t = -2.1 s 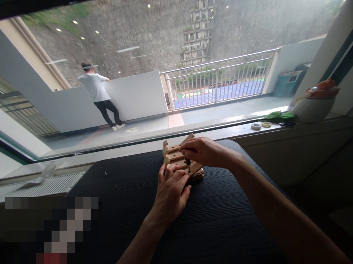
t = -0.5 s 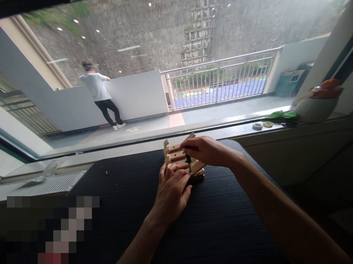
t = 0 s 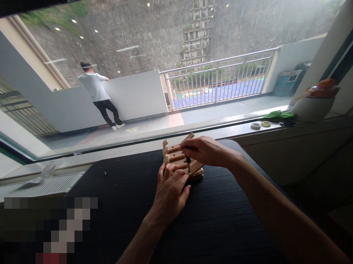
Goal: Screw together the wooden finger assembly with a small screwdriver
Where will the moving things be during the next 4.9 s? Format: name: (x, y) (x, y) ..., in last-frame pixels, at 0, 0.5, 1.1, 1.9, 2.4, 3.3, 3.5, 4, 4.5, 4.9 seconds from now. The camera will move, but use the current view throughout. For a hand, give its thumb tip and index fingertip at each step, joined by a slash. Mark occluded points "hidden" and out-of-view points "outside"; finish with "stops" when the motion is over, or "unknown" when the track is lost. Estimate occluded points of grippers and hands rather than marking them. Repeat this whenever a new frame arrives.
small black and red screwdriver: (188, 159) (187, 160) (187, 159) (188, 159) (186, 160) (187, 158) (184, 154) (183, 162) (185, 181) (184, 183)
wooden finger assembly: (183, 161) (183, 160) (183, 161) (183, 161) (183, 160) (181, 160) (176, 160) (175, 162) (177, 173) (178, 174)
left hand: (189, 184)/(193, 176) (190, 184)/(193, 176) (189, 184)/(193, 176) (190, 185)/(193, 176) (190, 185)/(193, 176) (187, 182)/(192, 174) (178, 175)/(181, 165) (171, 175)/(172, 162) (168, 193)/(171, 191) (168, 201)/(168, 188)
right hand: (185, 151)/(181, 152) (184, 152)/(180, 152) (184, 152)/(182, 152) (183, 152)/(185, 152) (184, 150)/(179, 151) (185, 150)/(186, 150) (187, 157)/(186, 157) (188, 163)/(186, 164) (190, 181)/(190, 182) (192, 182)/(189, 186)

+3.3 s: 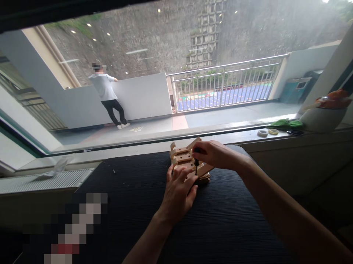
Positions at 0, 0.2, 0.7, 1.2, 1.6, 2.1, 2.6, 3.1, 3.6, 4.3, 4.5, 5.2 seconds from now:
small black and red screwdriver: (196, 161) (194, 158) (192, 166) (195, 183) (194, 186) (193, 188) (195, 186) (193, 189) (193, 188) stops
wooden finger assembly: (189, 164) (185, 163) (184, 164) (185, 176) (186, 177) (183, 180) stops
left hand: (196, 185)/(201, 178) (187, 178)/(190, 168) (179, 178)/(181, 165) (176, 194)/(180, 193) (176, 202)/(177, 189) (178, 204)/(175, 192) (178, 205)/(174, 193) stops
right hand: (195, 154)/(195, 154) (197, 161)/(195, 161) (197, 166)/(195, 167) (201, 185)/(199, 185) (203, 185)/(198, 189) (198, 186)/(198, 190) (199, 187)/(197, 187) (192, 183)/(198, 183) unknown

